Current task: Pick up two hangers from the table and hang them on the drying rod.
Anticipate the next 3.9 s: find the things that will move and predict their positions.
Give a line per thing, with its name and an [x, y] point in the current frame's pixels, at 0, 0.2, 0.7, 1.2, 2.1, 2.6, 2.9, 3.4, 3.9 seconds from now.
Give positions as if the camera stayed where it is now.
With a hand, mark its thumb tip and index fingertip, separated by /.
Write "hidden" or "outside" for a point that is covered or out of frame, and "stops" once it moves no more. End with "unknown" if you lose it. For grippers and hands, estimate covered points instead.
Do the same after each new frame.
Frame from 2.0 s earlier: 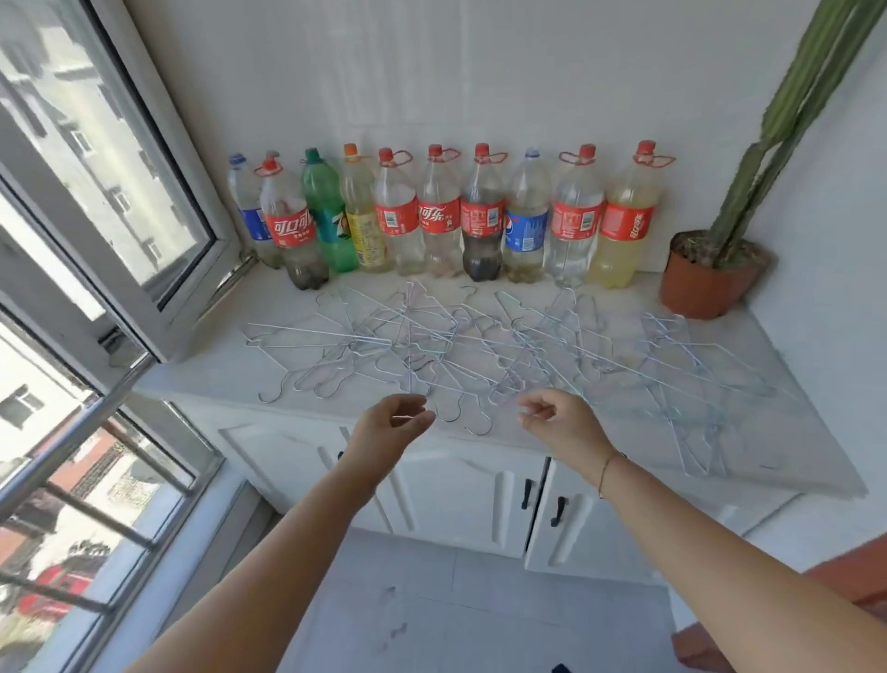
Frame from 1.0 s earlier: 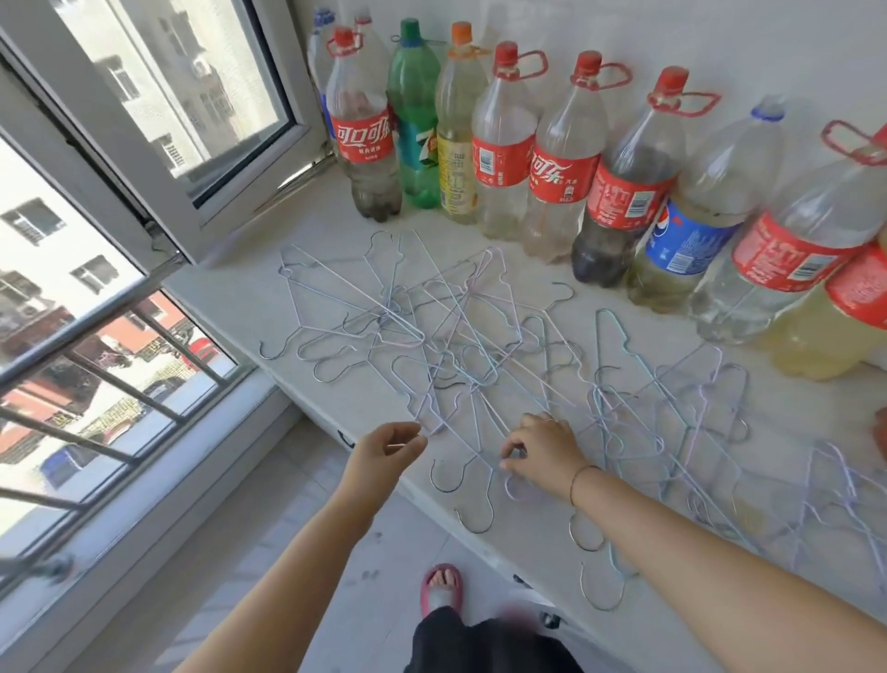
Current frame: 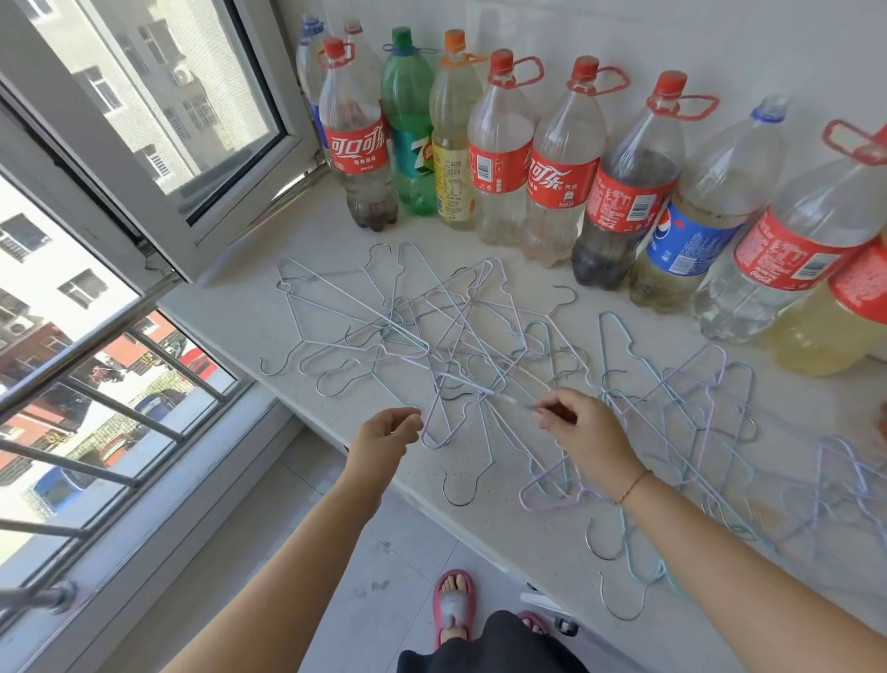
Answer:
lavender-blue wire hanger: [520, 416] [520, 398] [486, 368] [441, 337] [425, 351] [367, 469] outside hidden hidden
pale pink wire hanger: [337, 315] [337, 315] [337, 315] [337, 322] [322, 335] [272, 469] outside hidden hidden
left hand: [416, 416]/[423, 411] [463, 404]/[476, 402] [382, 350]/[390, 349] [337, 348]/[344, 350] [305, 300]/[308, 297] [227, 469]/[219, 433] outside unknown
right hand: [535, 412]/[533, 414] [535, 393]/[529, 389] [490, 367]/[480, 358] [456, 336]/[448, 330] [428, 336]/[416, 316] [351, 428]/[322, 412] [141, 666]/[79, 641] unknown

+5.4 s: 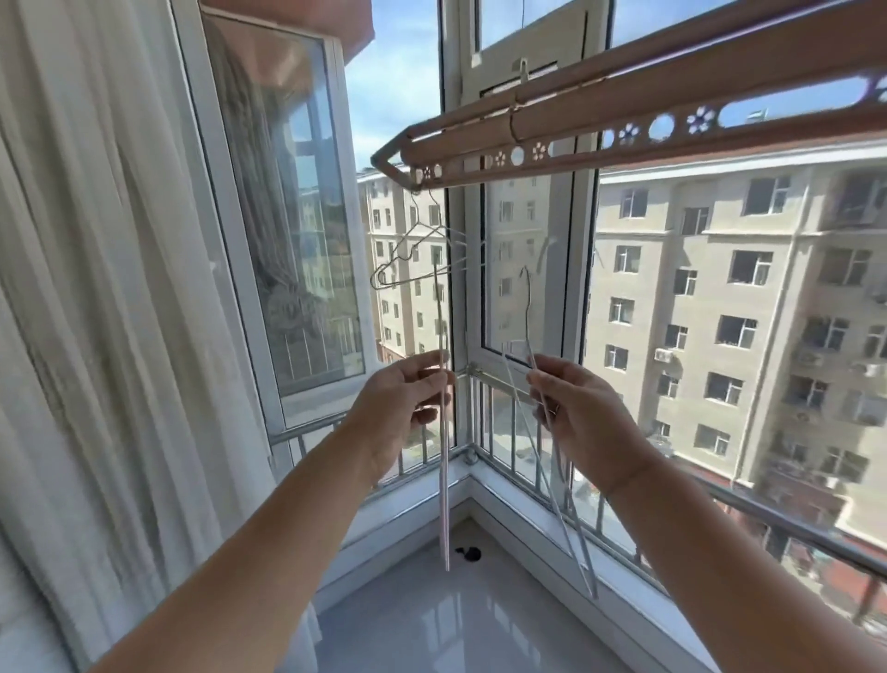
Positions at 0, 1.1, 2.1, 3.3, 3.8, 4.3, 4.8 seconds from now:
lavender-blue wire hanger: [547, 451] [520, 269] [527, 288] hidden hidden hidden hidden
pale pink wire hanger: [445, 444] [468, 273] [468, 278] hidden hidden hidden hidden
left hand: [443, 380]/[451, 357] [470, 233]/[482, 225] [453, 307]/[461, 305] outside unknown
right hand: [528, 379]/[520, 360] [519, 220]/[518, 207] [539, 303]/[545, 296] unknown

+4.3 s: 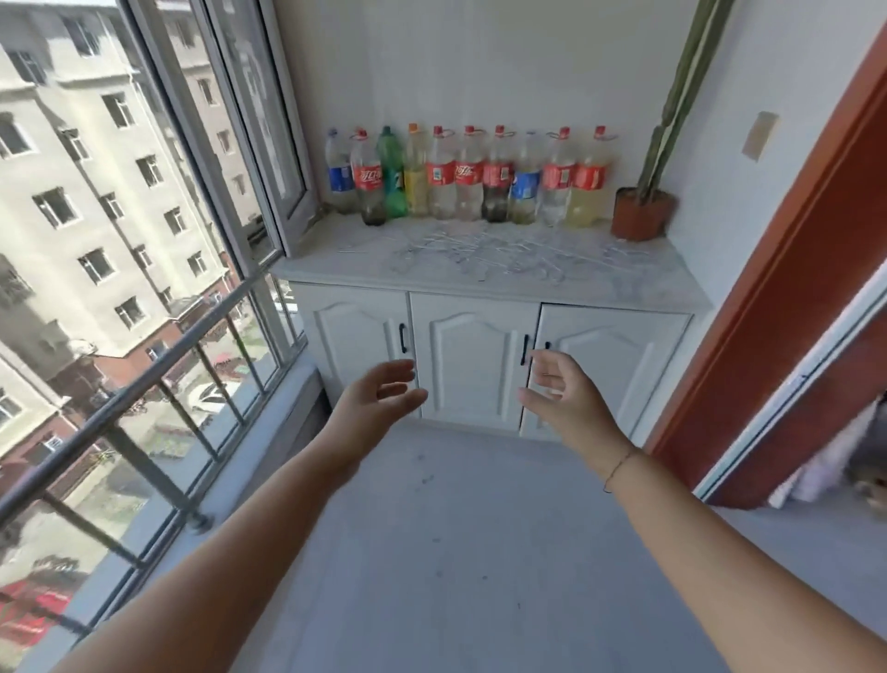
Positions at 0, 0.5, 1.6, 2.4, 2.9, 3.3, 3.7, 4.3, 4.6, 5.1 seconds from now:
mint green wire hanger: hidden hidden [426, 219] [424, 227] [449, 203] [474, 205] [473, 197] [469, 178] [463, 191] [470, 201]
white wire hanger: hidden hidden [406, 264] [406, 264] [406, 264] [407, 262] [416, 245] [418, 222] [431, 231] [443, 249]
left hand: [423, 390]/[416, 359] [483, 273]/[477, 259] [414, 233]/[409, 231] [405, 239]/[400, 240] [424, 244]/[420, 247] [430, 247]/[429, 249] [420, 206]/[422, 212] [417, 195]/[421, 196] [422, 192]/[428, 189] [432, 203]/[433, 197]
right hand: [516, 389]/[527, 356] [542, 268]/[544, 254] [441, 233]/[443, 236] [422, 247]/[422, 250] [456, 208]/[453, 207] [477, 216]/[474, 214] [476, 202]/[475, 199] [463, 175]/[459, 176] [446, 188]/[444, 188] [453, 203]/[448, 198]

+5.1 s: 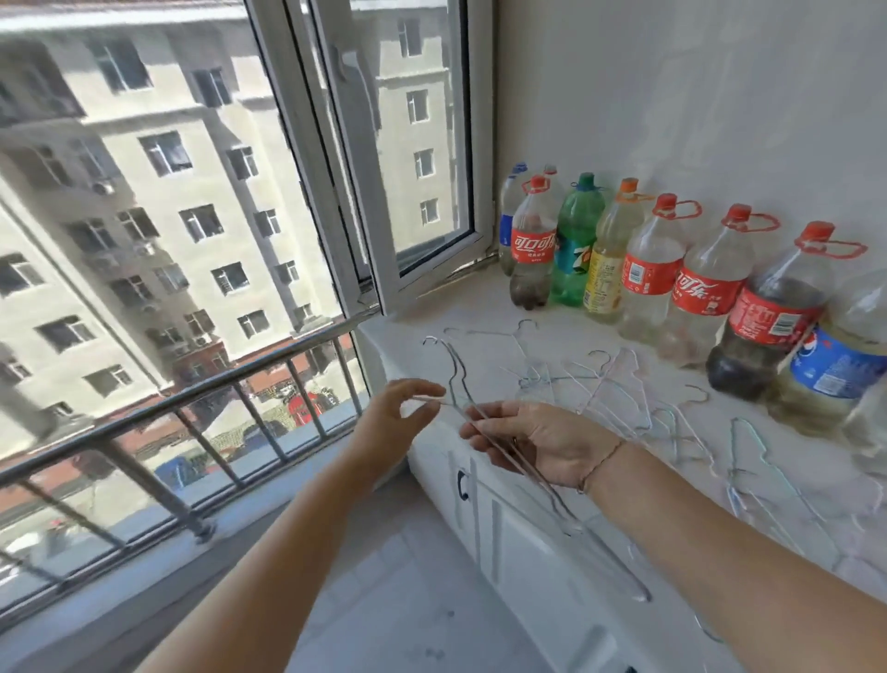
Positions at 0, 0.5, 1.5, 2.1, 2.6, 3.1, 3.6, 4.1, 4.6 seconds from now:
mint green wire hanger: [499, 451] outside hidden hidden hidden hidden hidden hidden hidden
white wire hanger: [485, 458] [244, 670] hidden hidden hidden hidden hidden hidden hidden
left hand: [441, 401]/[451, 389] [180, 646]/[207, 647] unknown
right hand: [476, 425]/[467, 413] [166, 662]/[162, 628] unknown

